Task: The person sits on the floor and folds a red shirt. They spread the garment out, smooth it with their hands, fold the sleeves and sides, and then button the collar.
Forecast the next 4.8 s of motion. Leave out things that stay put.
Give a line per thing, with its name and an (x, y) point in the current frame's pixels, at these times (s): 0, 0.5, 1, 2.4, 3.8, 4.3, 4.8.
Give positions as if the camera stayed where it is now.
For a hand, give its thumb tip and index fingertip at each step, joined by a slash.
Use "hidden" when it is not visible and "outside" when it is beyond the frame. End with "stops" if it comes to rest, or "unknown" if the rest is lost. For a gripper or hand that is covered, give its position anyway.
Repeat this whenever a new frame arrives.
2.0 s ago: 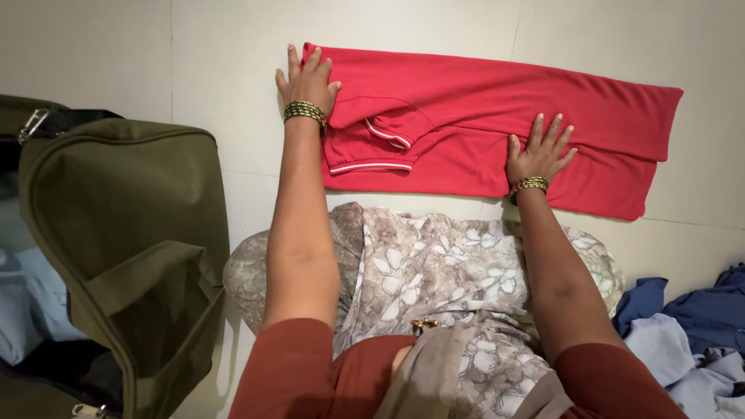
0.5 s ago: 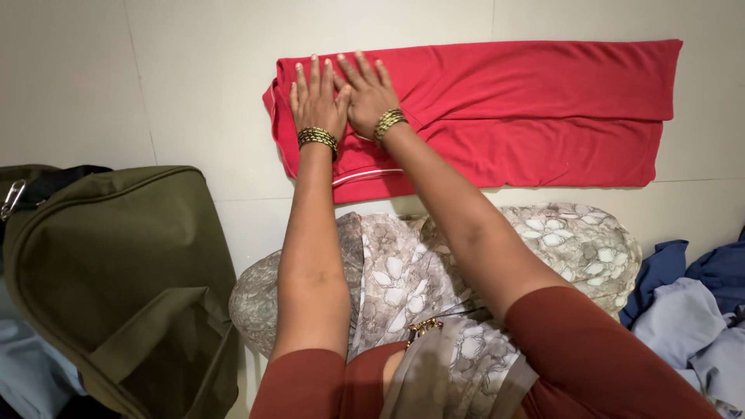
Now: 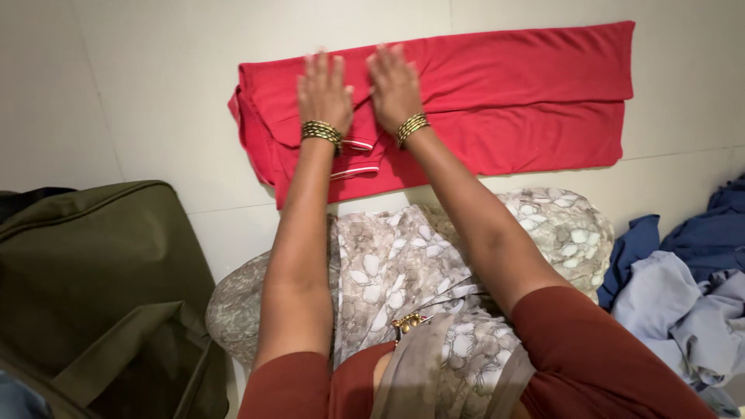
red polo shirt: (436, 111) (436, 111) (436, 111) (436, 111) (446, 104) (454, 105) (456, 103)
left hand: (347, 85)/(329, 55) (350, 95)/(332, 61) (412, 97)/(388, 61) (474, 88)/(468, 52) (343, 146)/(339, 130) (360, 136)/(362, 115) (339, 119)/(334, 110)
right hand: (371, 85)/(374, 53) (430, 73)/(450, 39) (459, 96)/(472, 63) (540, 37)/(566, 6) (372, 142)/(371, 131) (394, 112)/(389, 111) (418, 109)/(413, 107)

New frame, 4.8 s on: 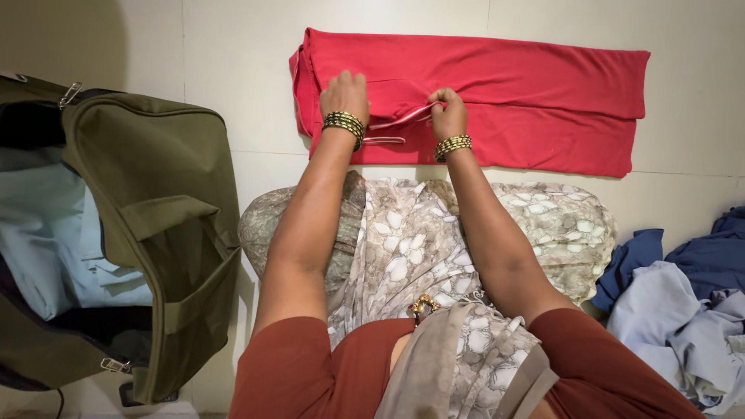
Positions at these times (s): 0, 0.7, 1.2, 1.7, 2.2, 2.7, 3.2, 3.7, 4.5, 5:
red polo shirt: (471, 102) (472, 102) (473, 102) (479, 99) (478, 106) (474, 106) (472, 104) (472, 109) (475, 109) (446, 105)
left hand: (363, 98)/(360, 89) (394, 115)/(380, 107) (378, 124)/(376, 113) (358, 100)/(353, 105) (355, 68)/(329, 41) (326, 64)/(337, 44) (362, 87)/(359, 78) (361, 98)/(350, 96) (360, 85)/(346, 51) (391, 118)/(379, 76)
right hand: (436, 104)/(432, 101) (431, 98)/(434, 89) (432, 117)/(426, 102) (426, 82)/(424, 72) (416, 54)/(424, 34) (420, 62)/(406, 52) (412, 57)/(418, 44) (414, 56)/(420, 55) (397, 92)/(414, 61) (476, 113)/(495, 84)

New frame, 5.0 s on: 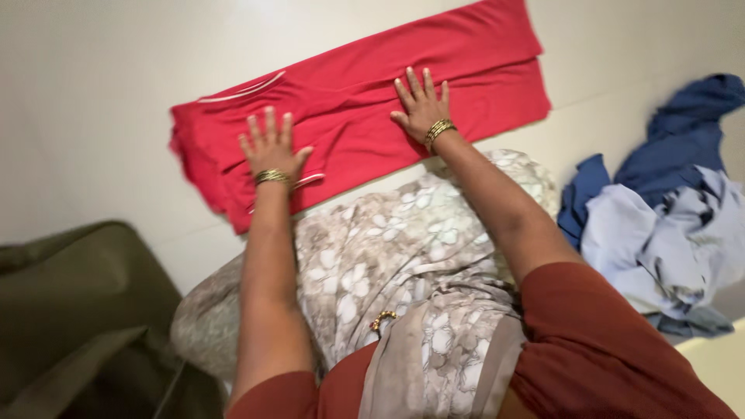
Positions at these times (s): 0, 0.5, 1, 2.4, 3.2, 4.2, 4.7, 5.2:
red polo shirt: (363, 114) (359, 111) (359, 121) (325, 129) (323, 127) (317, 121) (322, 113) (326, 119)
left hand: (313, 147)/(286, 112) (312, 143)/(286, 109) (316, 116)/(316, 110) (409, 158)/(410, 145) (399, 155)/(375, 126) (352, 44)/(339, 53) (388, 55)/(387, 45) (391, 69)/(361, 36)
right hand: (393, 113)/(400, 78) (517, 63)/(537, 63) (505, 52)/(507, 44) (448, 142)/(444, 135) (403, 133)/(411, 104) (448, 76)/(460, 66) (418, 51)/(414, 35) (422, 38)/(431, 6)

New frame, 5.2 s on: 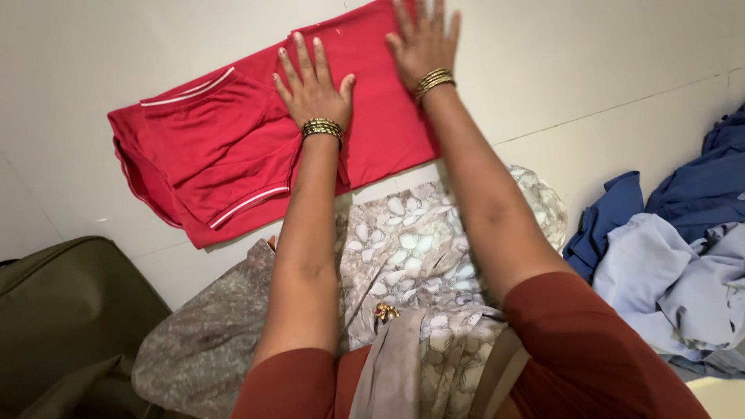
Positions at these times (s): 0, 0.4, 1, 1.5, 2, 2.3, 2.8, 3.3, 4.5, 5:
red polo shirt: (279, 126) (279, 126) (279, 126) (279, 126) (279, 126) (279, 126) (279, 126) (279, 126) (301, 127) (369, 112)
left hand: (353, 77)/(315, 38) (367, 106)/(350, 71) (359, 95)/(321, 53) (366, 127)/(351, 95) (361, 152)/(333, 123) (370, 161)/(351, 129) (364, 144)/(337, 117) (360, 123)/(328, 95) (317, 160)/(287, 129) (347, 179)/(330, 154)
right hand: (388, 39)/outside (386, 89)/(381, 62) (377, 58)/(390, 17) (365, 129)/(361, 98) (429, 117)/(448, 88) (367, 157)/(364, 128) (423, 109)/(443, 80) (408, 94)/(422, 63) (414, 104)/(435, 87) (494, 92)/(507, 84)

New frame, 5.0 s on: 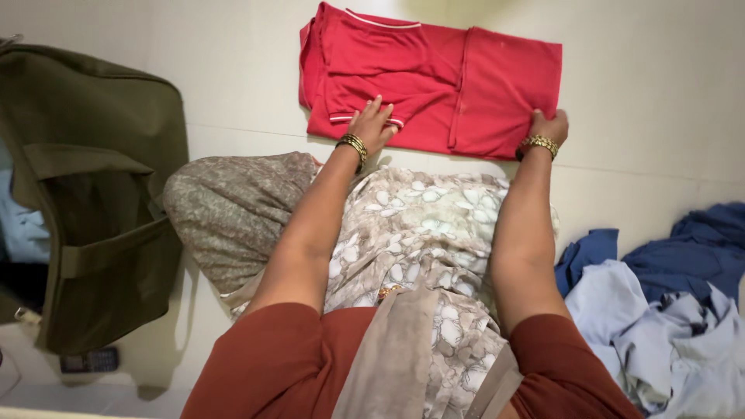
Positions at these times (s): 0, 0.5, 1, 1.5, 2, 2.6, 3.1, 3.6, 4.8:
red polo shirt: (428, 87) (429, 74) (430, 81) (438, 90) (436, 90) (429, 81) (429, 74) (438, 78) (437, 71)
left hand: (392, 126)/(387, 101) (381, 114)/(386, 89) (351, 103)/(348, 82) (340, 123)/(333, 117) (349, 119)/(341, 108) (328, 120)/(319, 114) (354, 80)/(346, 76) (354, 71)/(341, 68) (371, 61)/(363, 34)
right hand: (536, 112)/(548, 110) (390, 126)/(389, 109) (427, 126)/(433, 104) (431, 148)/(427, 133) (431, 153)/(427, 135) (432, 148)/(427, 135) (432, 110)/(433, 97) (442, 60)/(453, 41) (380, 63)/(385, 40)

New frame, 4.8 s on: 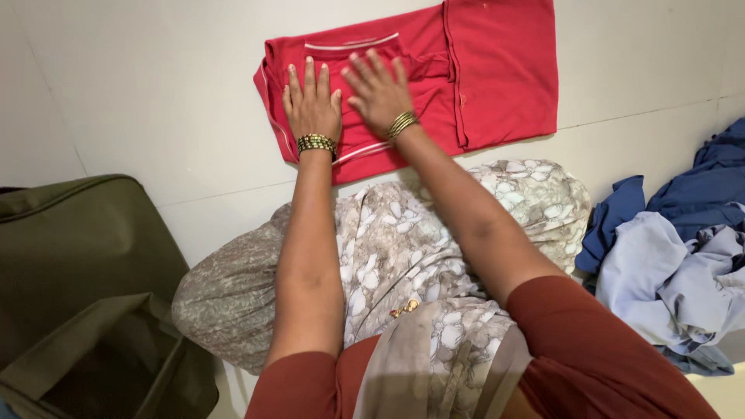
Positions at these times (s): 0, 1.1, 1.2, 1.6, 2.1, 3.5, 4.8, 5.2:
red polo shirt: (413, 87) (394, 93) (387, 92) (416, 90) (405, 88) (353, 101) (362, 109) (360, 111)
left hand: (339, 94)/(322, 67) (325, 155)/(313, 144) (323, 155)/(311, 144) (315, 131)/(279, 118) (320, 133)/(285, 129) (375, 177)/(359, 167) (392, 165)/(391, 160) (397, 146)/(389, 144)
right hand: (348, 95)/(347, 66) (430, 106)/(433, 94) (466, 86)/(477, 71) (533, 93)/(542, 89) (501, 54)/(496, 34) (403, 161)/(401, 153) (427, 104)/(434, 110) (413, 100)/(406, 92)

